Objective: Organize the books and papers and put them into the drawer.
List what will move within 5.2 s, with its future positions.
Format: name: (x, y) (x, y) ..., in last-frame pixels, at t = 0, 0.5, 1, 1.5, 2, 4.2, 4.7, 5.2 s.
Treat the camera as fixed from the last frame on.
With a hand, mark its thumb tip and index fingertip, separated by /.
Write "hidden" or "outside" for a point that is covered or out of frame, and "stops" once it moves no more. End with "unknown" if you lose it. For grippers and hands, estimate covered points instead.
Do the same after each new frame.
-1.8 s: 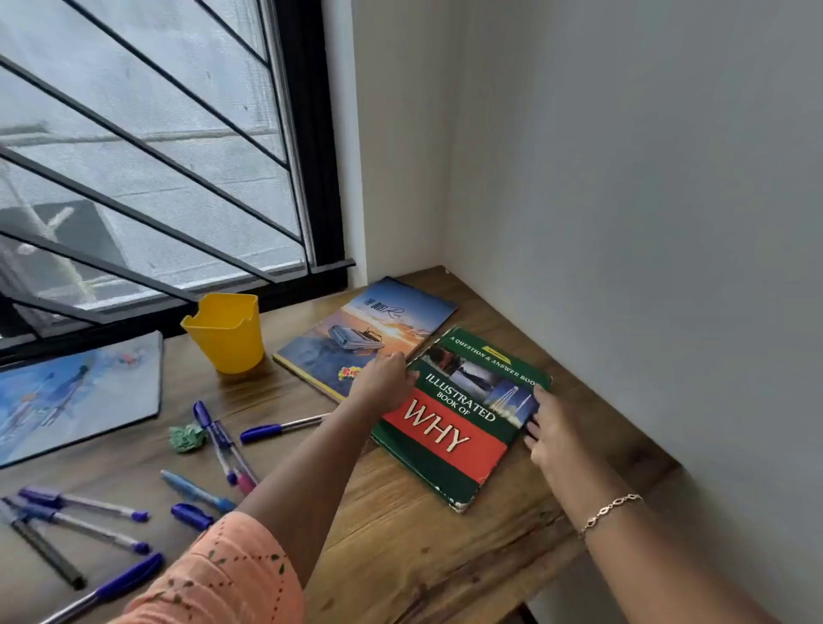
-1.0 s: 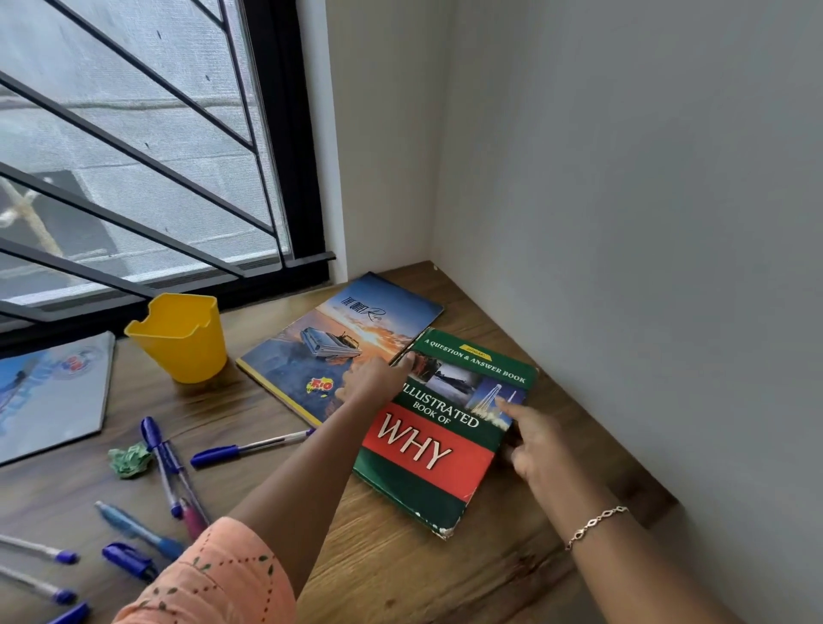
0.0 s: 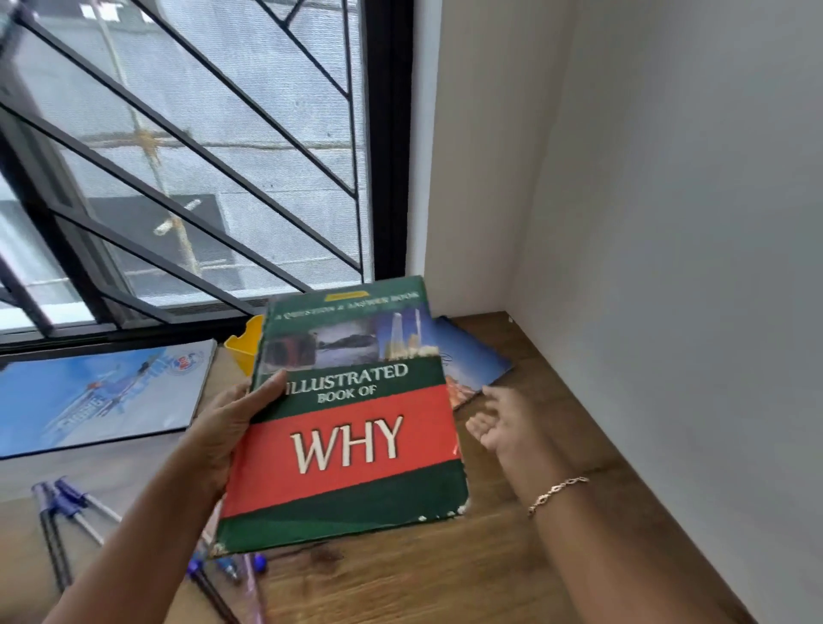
green and red WHY book: (345, 409) (278, 426) (301, 427) (308, 425) (352, 436) hidden outside outside
sunset car cover notebook: (460, 363) (423, 378) (435, 374) (443, 369) (485, 407) hidden outside outside
light blue skier notebook: (103, 396) (103, 396) (103, 396) (103, 396) (103, 396) (100, 394) (48, 388) outside
left hand: (295, 376)/(301, 389) (232, 395)/(232, 412) (240, 399)/(249, 406) (264, 398)/(270, 415) (279, 395)/(300, 414) unknown
right hand: (476, 387)/(470, 393) (463, 368)/(500, 370) (481, 366)/(494, 366) (490, 344)/(502, 338) (455, 327)/(449, 312) (167, 398)/(191, 350) (128, 332)/(133, 318) outside/(55, 379)

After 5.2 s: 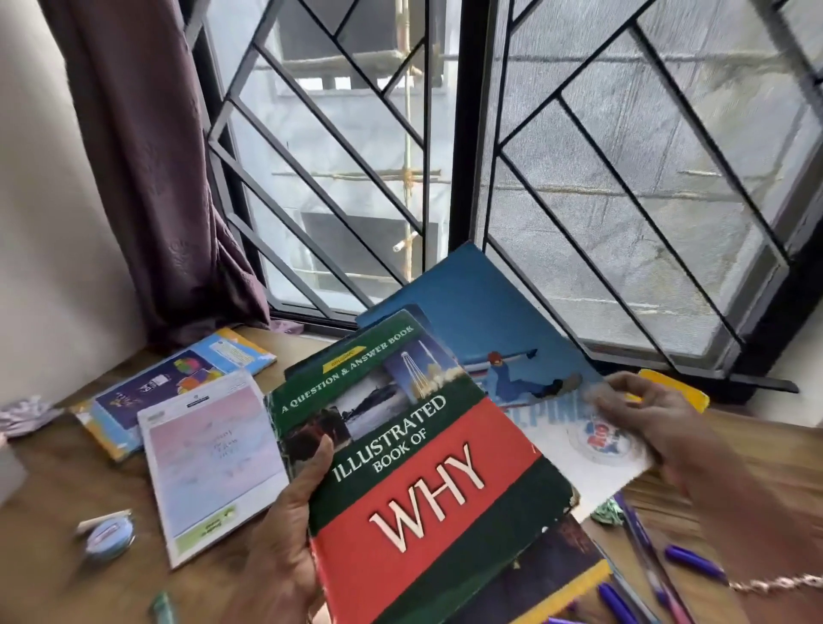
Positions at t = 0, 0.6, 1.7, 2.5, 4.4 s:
green and red WHY book: (409, 466) (424, 508) (289, 531) outside outside
sunset car cover notebook: (547, 573) outside outside outside hidden
light blue skier notebook: (521, 367) (503, 427) (171, 414) (401, 514) hidden
left hand: (345, 442)/(369, 458) (365, 501)/(385, 512) (208, 548)/(244, 530) outside outside
right hand: (604, 423)/(590, 401) (582, 540)/(557, 507) (338, 600)/(337, 577) outside outside

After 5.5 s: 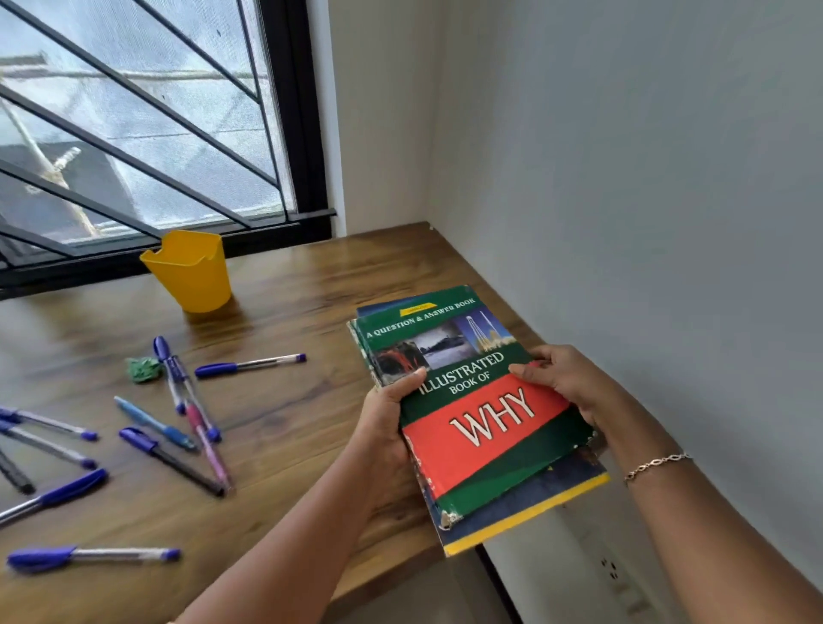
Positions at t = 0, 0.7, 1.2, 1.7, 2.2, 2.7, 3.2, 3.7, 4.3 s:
green and red WHY book: (471, 389) (470, 377) (459, 364) stops
sunset car cover notebook: (527, 502) (514, 460) (485, 469) stops
light blue skier notebook: (386, 306) (401, 305) (407, 301) hidden hidden hidden hidden hidden hidden
left hand: (436, 378)/(432, 379) (422, 381)/(394, 369) (384, 366)/(334, 327) (134, 401)/(45, 365) outside outside outside outside outside
right hand: (507, 366)/(511, 356) (503, 356)/(513, 351) (454, 336)/(469, 312) (150, 377)/(173, 327) outside outside outside outside outside

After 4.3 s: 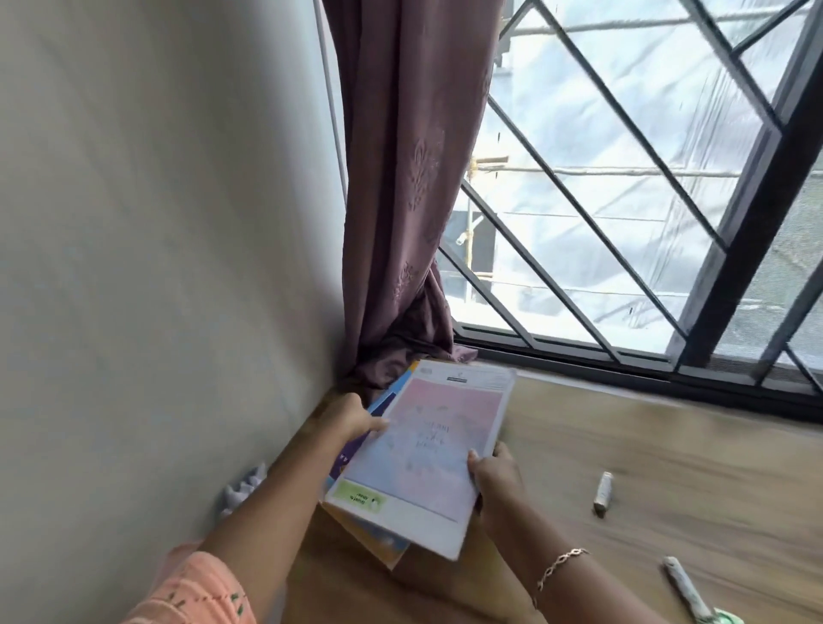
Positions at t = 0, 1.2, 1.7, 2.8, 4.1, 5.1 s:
pastel pink and white paper pack: (427, 450) (477, 421) outside hidden hidden hidden
orange and blue paper pack: (366, 431) (450, 564) outside hidden hidden hidden
left hand: (393, 420)/(357, 416) (444, 390)/(434, 346) outside/(769, 531) unknown
right hand: (468, 453)/(469, 439) (526, 442)/(532, 425) outside unknown

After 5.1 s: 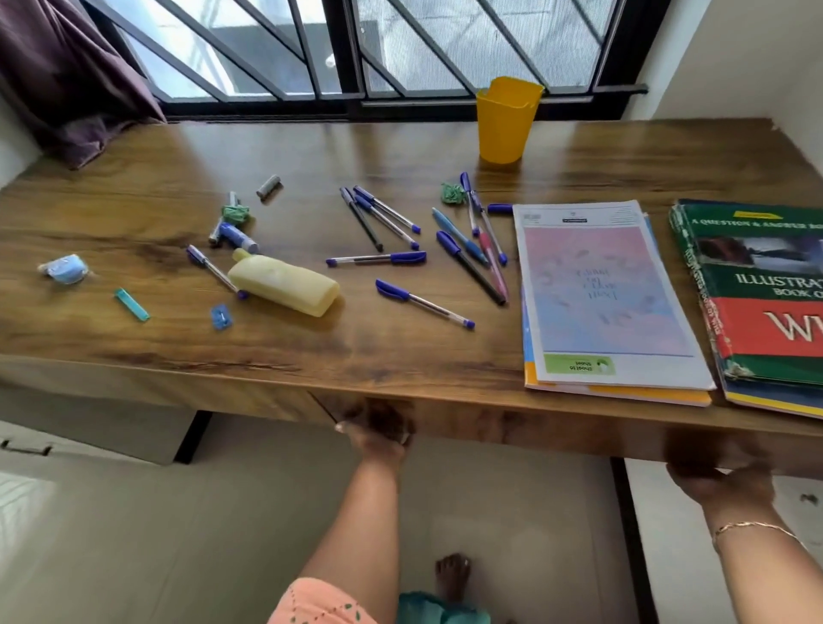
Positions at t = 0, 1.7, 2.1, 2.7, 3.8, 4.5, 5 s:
green and red WHY book: (772, 293) (772, 293) (772, 293) (772, 293) (804, 303) outside outside
sunset car cover notebook: (774, 396) (774, 396) (774, 396) (774, 396) outside outside outside
wooden desk drawer: (579, 431) hidden hidden (580, 547) stops

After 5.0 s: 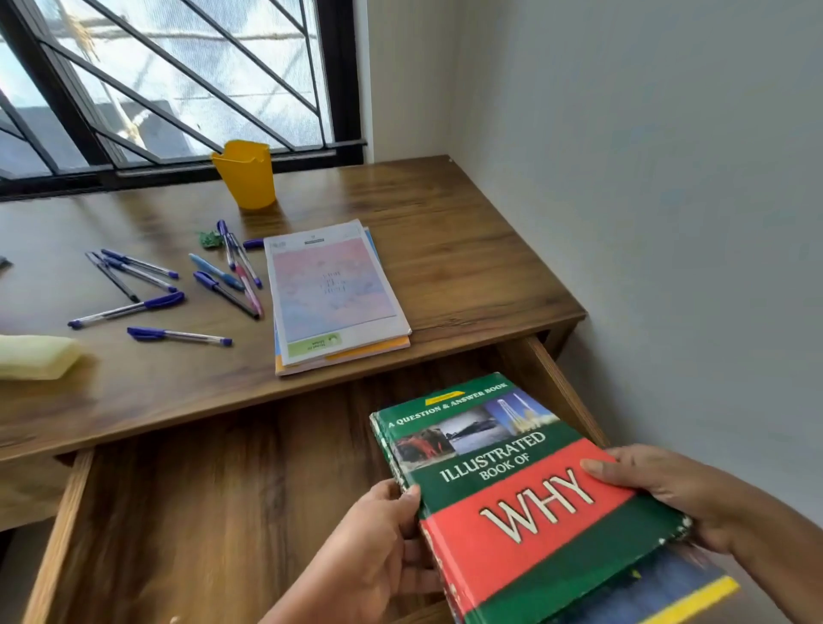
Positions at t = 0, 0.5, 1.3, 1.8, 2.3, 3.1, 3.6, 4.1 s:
green and red WHY book: (514, 482) (470, 440) (492, 471) (447, 430) stops
sunset car cover notebook: (656, 592) (515, 538) hidden hidden hidden hidden hidden hidden
pastel pink and white paper pack: (333, 291) (333, 291) (333, 291) (333, 291) (331, 289) (336, 264) (352, 437) (335, 507)
orange and blue paper pack: (354, 355) (354, 355) (354, 355) (354, 355) (358, 354) (369, 354) (422, 583) (378, 619)
left hand: (420, 485)/(441, 488) (408, 449)/(414, 437) (430, 503)/(439, 499) (350, 397)/(329, 368) (287, 309)/(279, 326) (290, 309)/(278, 285) (256, 486)/(263, 453) (250, 562)/(257, 544)
right hand: (568, 480)/(562, 498) (522, 441)/(526, 439) (525, 482)/(548, 479) (494, 388)/(508, 376) (382, 291)/(391, 296) (374, 281)/(374, 279) (417, 484)/(394, 436) (389, 503)/(376, 504)

